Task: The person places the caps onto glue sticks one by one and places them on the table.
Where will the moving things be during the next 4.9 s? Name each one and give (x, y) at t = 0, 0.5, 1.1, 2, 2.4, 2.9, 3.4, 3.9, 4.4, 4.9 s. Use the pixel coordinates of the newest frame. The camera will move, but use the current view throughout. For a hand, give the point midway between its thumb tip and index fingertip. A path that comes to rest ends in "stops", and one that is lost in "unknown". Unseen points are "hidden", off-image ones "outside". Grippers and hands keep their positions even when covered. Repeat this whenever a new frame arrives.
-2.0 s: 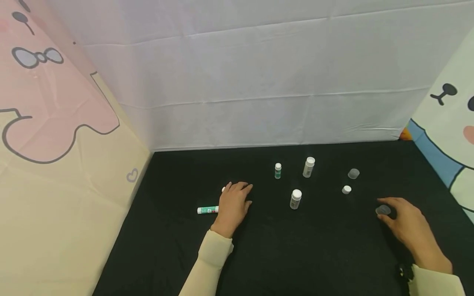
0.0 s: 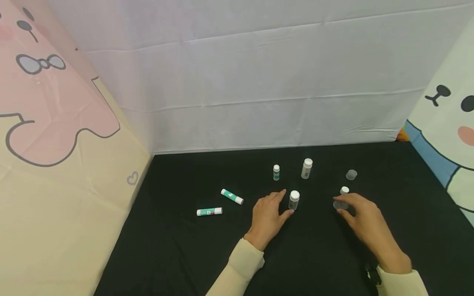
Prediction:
white glue stick: (294, 200) (294, 200) (295, 200) (293, 204) (292, 206) (291, 209) (292, 211) (292, 214) (290, 218) (287, 221)
translucent cap: (341, 205) (330, 205) (327, 207) (324, 206) (319, 207) (308, 211) (303, 214) (301, 216) (296, 220) (290, 222)
left hand: (289, 200) (293, 200) (296, 201) (294, 206) (292, 208) (291, 208) (292, 211) (293, 213) (291, 217) (289, 219)
right hand: (336, 205) (326, 205) (322, 207) (318, 206) (314, 207) (305, 213) (298, 215) (295, 217) (293, 220) (291, 221)

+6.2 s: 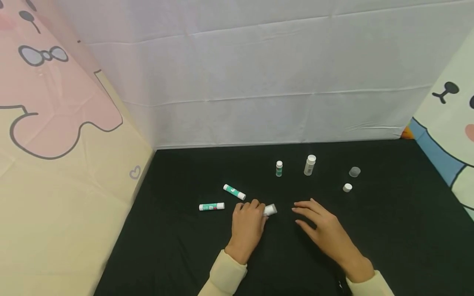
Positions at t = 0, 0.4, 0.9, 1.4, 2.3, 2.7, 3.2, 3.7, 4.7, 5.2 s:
white glue stick: (266, 211) (256, 212) (248, 213) (243, 215) (243, 214) (236, 218) stops
translucent cap: (272, 209) (260, 208) (252, 210) (247, 211) (246, 210) hidden hidden hidden (246, 210) (246, 210)
left hand: (265, 213) (253, 213) (245, 215) (239, 217) (244, 208) (252, 196) (265, 187) (270, 180) (278, 170) (279, 169)
right hand: (292, 214) (305, 212) (313, 208) (323, 205) (336, 197) (341, 193) (346, 192) stops

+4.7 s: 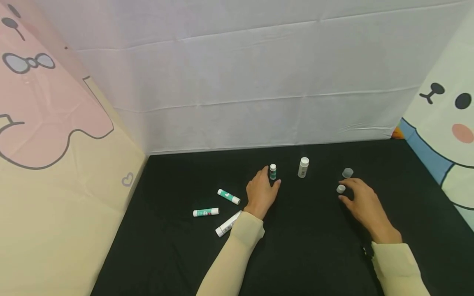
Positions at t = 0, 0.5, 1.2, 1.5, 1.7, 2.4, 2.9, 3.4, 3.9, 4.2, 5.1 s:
green and white glue stick: (273, 172) (273, 172) (273, 172) (275, 172) (276, 174) (280, 184) (282, 192) (283, 198) (284, 200) (285, 202) (288, 206)
small white cap: (341, 189) (341, 189) (340, 194) (340, 194) (337, 193) (323, 192) (311, 195) (299, 198) (295, 202) (296, 203) (296, 208)
left hand: (272, 173) (273, 172) (274, 173) (275, 172) (277, 174) (280, 185) (281, 193) (281, 197) (282, 199) (284, 201) (288, 205)
right hand: (339, 189) (338, 191) (339, 195) (337, 194) (335, 192) (321, 192) (311, 195) (301, 200) (296, 204) (293, 204) (294, 208)

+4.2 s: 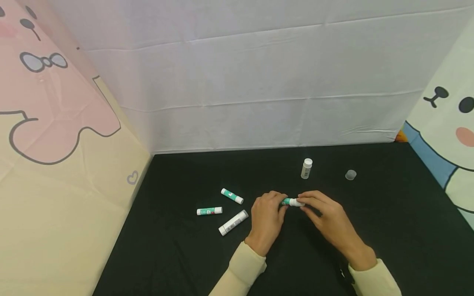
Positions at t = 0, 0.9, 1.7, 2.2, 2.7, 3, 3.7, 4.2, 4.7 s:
green and white glue stick: (288, 201) (291, 206) (292, 208) (292, 209) (292, 210) (289, 209) (268, 215) (256, 224) (251, 229)
small white cap: (299, 202) (299, 207) (299, 210) (299, 211) (299, 211) (296, 209) (274, 211) (261, 219) (255, 224)
left hand: (287, 202) (291, 206) (291, 209) (291, 209) (291, 208) (287, 209) (267, 218) (252, 227) (246, 232)
right hand: (296, 204) (297, 208) (297, 211) (295, 211) (294, 211) (291, 210) (299, 205) (308, 201) (319, 197)

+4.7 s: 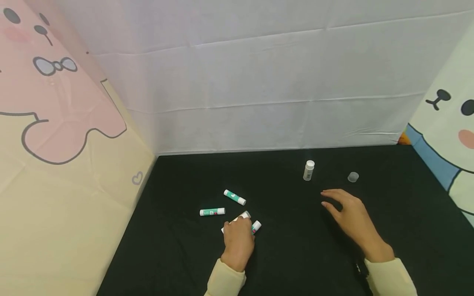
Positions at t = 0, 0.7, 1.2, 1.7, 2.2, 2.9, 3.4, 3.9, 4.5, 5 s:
green and white glue stick: (253, 229) (251, 232) (252, 230) hidden hidden (246, 236) stops
left hand: (249, 233) (247, 236) (249, 231) (266, 205) (279, 189) (292, 179) (298, 175) (302, 174) (305, 172) (307, 170)
right hand: (322, 199) (337, 191) (344, 185) (349, 182) (351, 180) stops

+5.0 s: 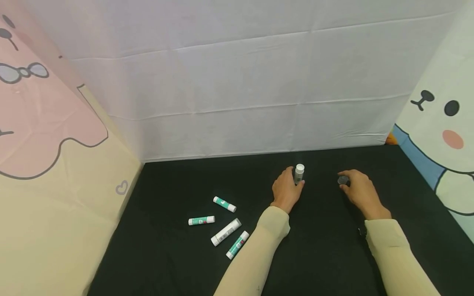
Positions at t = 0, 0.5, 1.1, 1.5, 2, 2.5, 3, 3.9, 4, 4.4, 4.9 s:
white glue stick: (298, 173) (299, 172) (301, 177) (303, 180) (301, 187) (297, 193) (294, 198) (291, 205) (290, 206) (289, 211) (287, 217)
translucent cap: (343, 180) (343, 181) (338, 182) (334, 182) (329, 183) (323, 186) (316, 191) (305, 205) (305, 206) (301, 211) (296, 218)
left hand: (298, 173) (300, 174) (301, 178) (302, 182) (299, 188) (295, 194) (291, 198) (288, 204) (287, 205) (285, 209) (285, 215)
right hand: (340, 179) (341, 181) (337, 181) (334, 181) (329, 182) (324, 186) (316, 193) (304, 204) (302, 206) (301, 213) (297, 221)

